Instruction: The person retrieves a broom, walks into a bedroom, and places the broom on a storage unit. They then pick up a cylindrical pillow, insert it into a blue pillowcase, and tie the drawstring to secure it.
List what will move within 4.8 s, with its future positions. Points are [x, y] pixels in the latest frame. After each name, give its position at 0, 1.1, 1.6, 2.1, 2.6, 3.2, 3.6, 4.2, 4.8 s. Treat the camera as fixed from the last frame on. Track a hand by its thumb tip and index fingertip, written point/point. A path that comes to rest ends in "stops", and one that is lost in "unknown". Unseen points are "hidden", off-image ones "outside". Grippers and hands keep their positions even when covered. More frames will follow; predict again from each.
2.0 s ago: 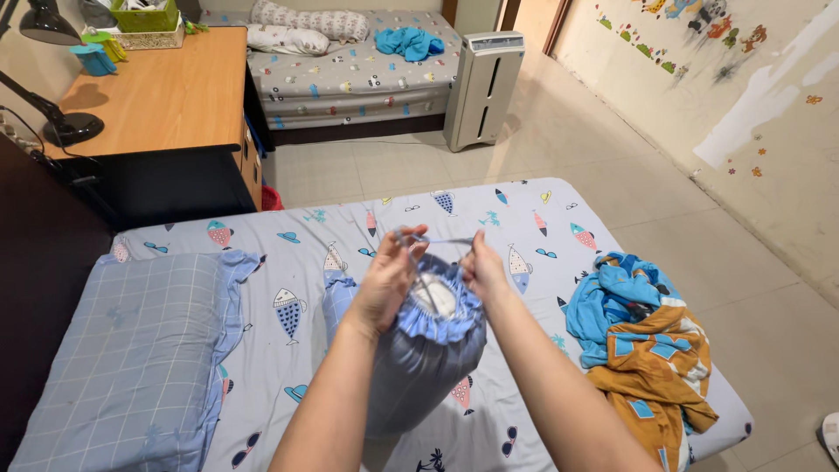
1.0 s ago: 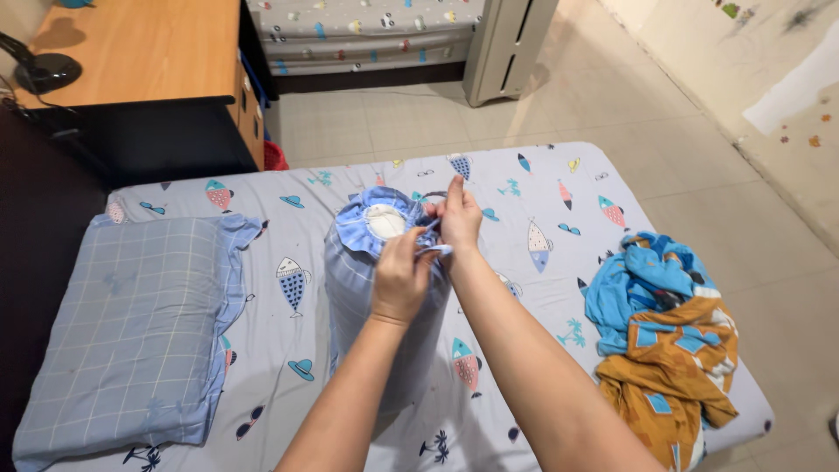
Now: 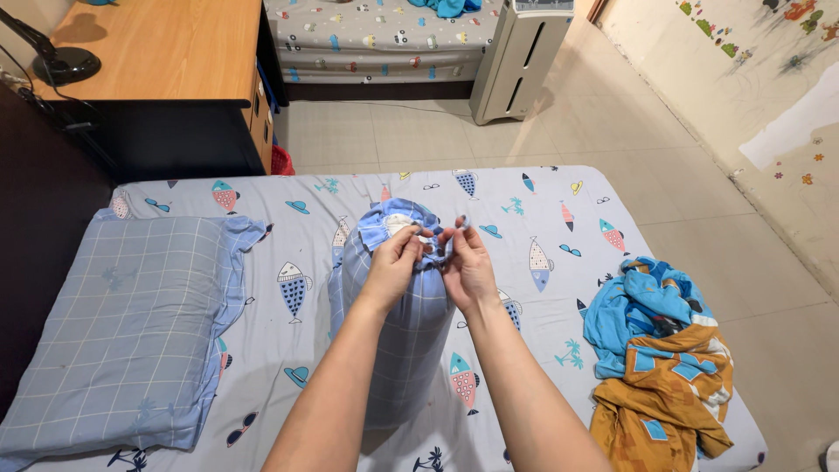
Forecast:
cylindrical pillow in blue checked drawstring case: [400, 321] [405, 325] [402, 327] [402, 330] [399, 333] [392, 342] [398, 346] [415, 347] [415, 348]
left hand: [419, 235]/[427, 232] [430, 253]/[428, 237] [433, 256]/[433, 252] [430, 268]/[433, 244] [380, 258]/[384, 265] [383, 275]/[370, 303] [424, 286]/[427, 258] [445, 277]/[447, 269] [443, 283]/[441, 259]
right hand: [460, 233]/[458, 224] [444, 250]/[447, 247] [446, 261]/[437, 255] [437, 252]/[430, 251] [459, 251]/[459, 239] [443, 241]/[441, 253] [465, 240]/[450, 261] [456, 288]/[451, 281] [459, 295]/[451, 280]

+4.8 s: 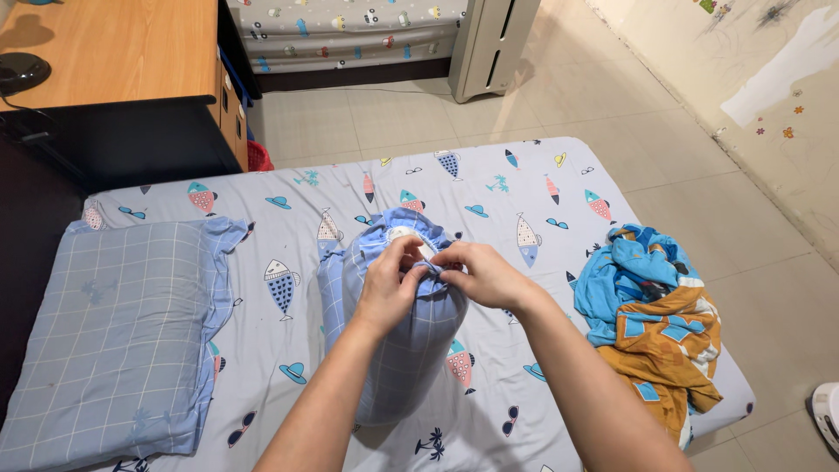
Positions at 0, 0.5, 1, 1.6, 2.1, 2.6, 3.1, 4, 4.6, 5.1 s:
cylindrical pillow in blue checked drawstring case: [401, 334] [396, 335] [385, 342] [383, 340] [384, 341] [389, 339] [397, 342] [404, 333] [394, 339] [383, 333]
left hand: [425, 267]/[420, 243] [414, 263]/[419, 249] [400, 272]/[397, 262] [387, 282]/[376, 289] [399, 283]/[373, 301] [393, 281]/[388, 243] [402, 274]/[405, 258] [424, 281]/[410, 258] [419, 279]/[404, 255] [404, 270]/[393, 242]
right hand: [442, 278]/[433, 263] [428, 265]/[420, 257] [414, 260]/[408, 253] [412, 250]/[421, 247] [408, 232]/[404, 234] [405, 321]/[429, 251] [405, 296]/[422, 285] [446, 262]/[447, 262] [417, 307]/[439, 286] [403, 285]/[419, 266]

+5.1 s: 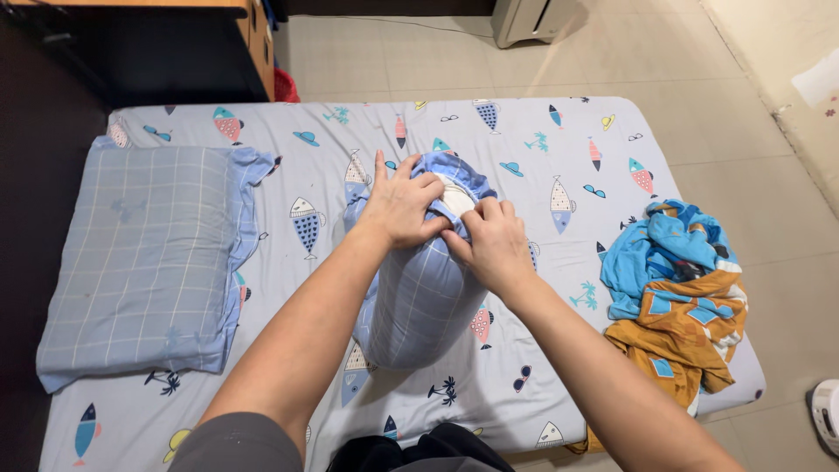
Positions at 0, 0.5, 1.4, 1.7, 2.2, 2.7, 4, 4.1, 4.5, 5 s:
cylindrical pillow in blue checked drawstring case: [419, 286] [457, 224] [514, 296] [445, 224] [445, 213] [403, 280] [380, 264] [379, 265] [399, 285] [447, 305]
left hand: [446, 223]/[437, 193] [350, 254]/[345, 238] [393, 307]/[376, 281] [362, 228]/[322, 219] [463, 173]/[440, 37] [426, 242]/[401, 155] [463, 242]/[478, 214] [472, 248]/[478, 217] [498, 246]/[501, 214] [444, 201]/[440, 117]
right hand: [445, 239]/[463, 221] [569, 142]/[567, 151] [423, 294]/[439, 274] [449, 210]/[444, 193] [464, 232]/[461, 188] [457, 272]/[471, 220] [494, 234]/[493, 217] [501, 221]/[499, 212] [617, 168]/[611, 169] outside

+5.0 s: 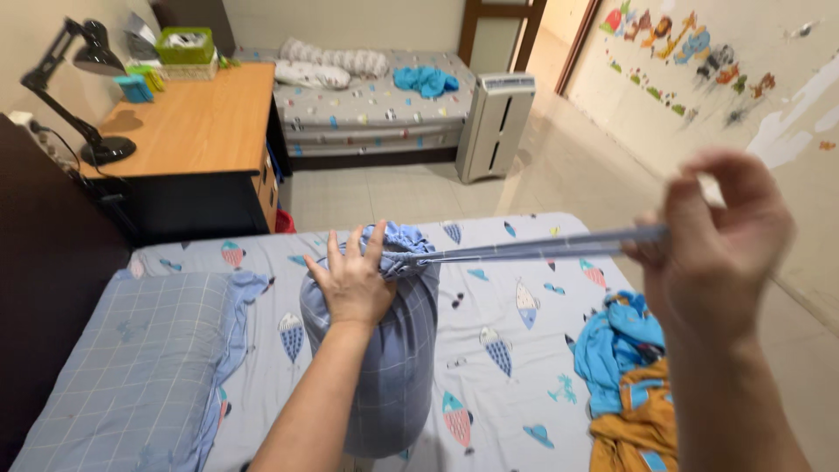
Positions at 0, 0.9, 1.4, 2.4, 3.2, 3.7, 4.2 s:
cylindrical pillow in blue checked drawstring case: [383, 347] [402, 387] [394, 414] [387, 415] [371, 412] stops
left hand: [395, 285]/[384, 223] [440, 362]/[443, 336] [413, 354]/[411, 354] [441, 397]/[438, 399] [320, 377]/[329, 402] [311, 366]/[331, 380] [333, 350]/[368, 343]
right hand: [667, 171]/[671, 173] [639, 203]/[636, 201] [495, 323]/[495, 301] [503, 294]/[503, 275] [475, 329]/[478, 350] [422, 366]/[412, 361] [411, 393]/[412, 391]

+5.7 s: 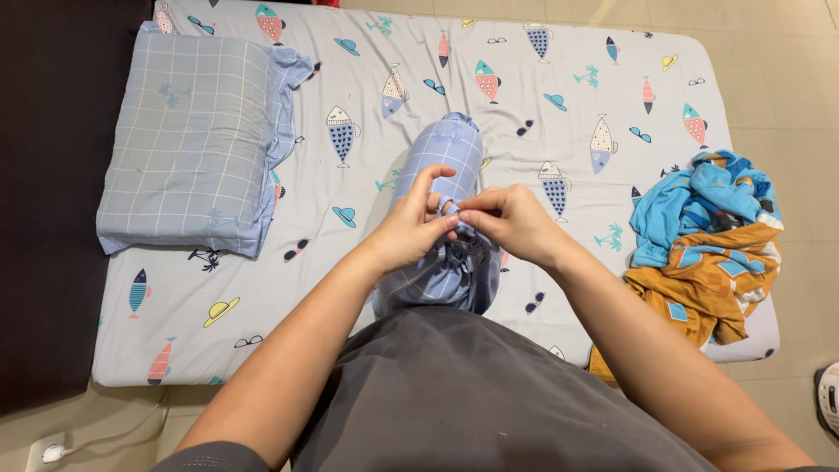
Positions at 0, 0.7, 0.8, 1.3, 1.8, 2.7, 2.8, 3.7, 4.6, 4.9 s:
cylindrical pillow in blue checked drawstring case: [439, 229] [442, 226] [443, 225] [443, 224] [447, 226] [485, 213] [479, 210] [482, 203] [490, 202] [491, 206]
left hand: [455, 221]/[456, 176] [443, 197]/[454, 179] [443, 197]/[454, 180] [413, 191]/[420, 179] [410, 165]/[415, 172] [405, 14]/[422, 41] [394, 15]/[410, 49] [448, 95]/[462, 78] [510, 108]/[508, 70] [507, 140]/[522, 116]
right hand: [466, 217]/[460, 210] [472, 233]/[485, 205] [469, 237]/[476, 221] [553, 182]/[544, 197] [590, 135]/[574, 131] [564, 74]/[552, 43] [549, 58]/[538, 26] [539, 82]/[533, 50] [528, 116]/[515, 115] [518, 139]/[512, 159]

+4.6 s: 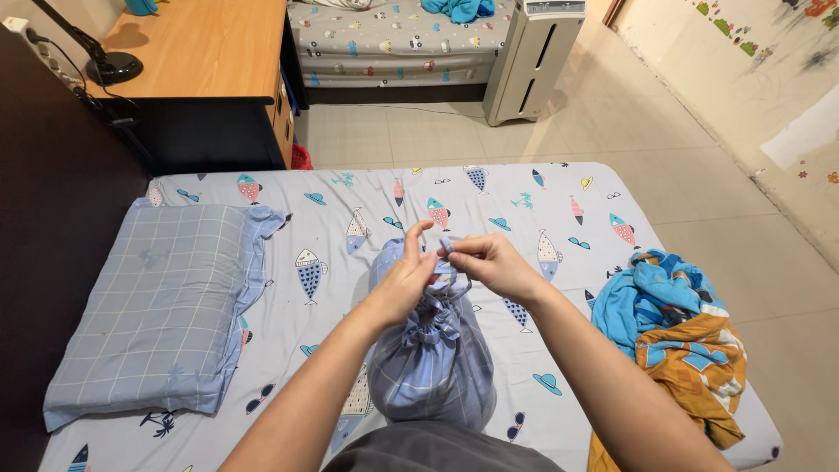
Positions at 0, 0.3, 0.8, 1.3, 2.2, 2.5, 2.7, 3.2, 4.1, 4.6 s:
left hand: [431, 258]/[430, 226] [435, 282]/[444, 262] [432, 280]/[436, 268] [403, 290]/[412, 289] [378, 321]/[364, 339] [377, 333]/[380, 337] [390, 345]/[373, 309] [415, 338]/[411, 318] [449, 336]/[445, 314] [453, 358]/[468, 347]
right hand: [451, 261]/[441, 259] [446, 280]/[446, 296] [449, 288]/[446, 292] [462, 267]/[453, 269] [491, 285]/[488, 292] [489, 334]/[484, 321] [483, 340]/[481, 318] [475, 316]/[471, 317] [465, 328]/[440, 295] [487, 327]/[492, 328]

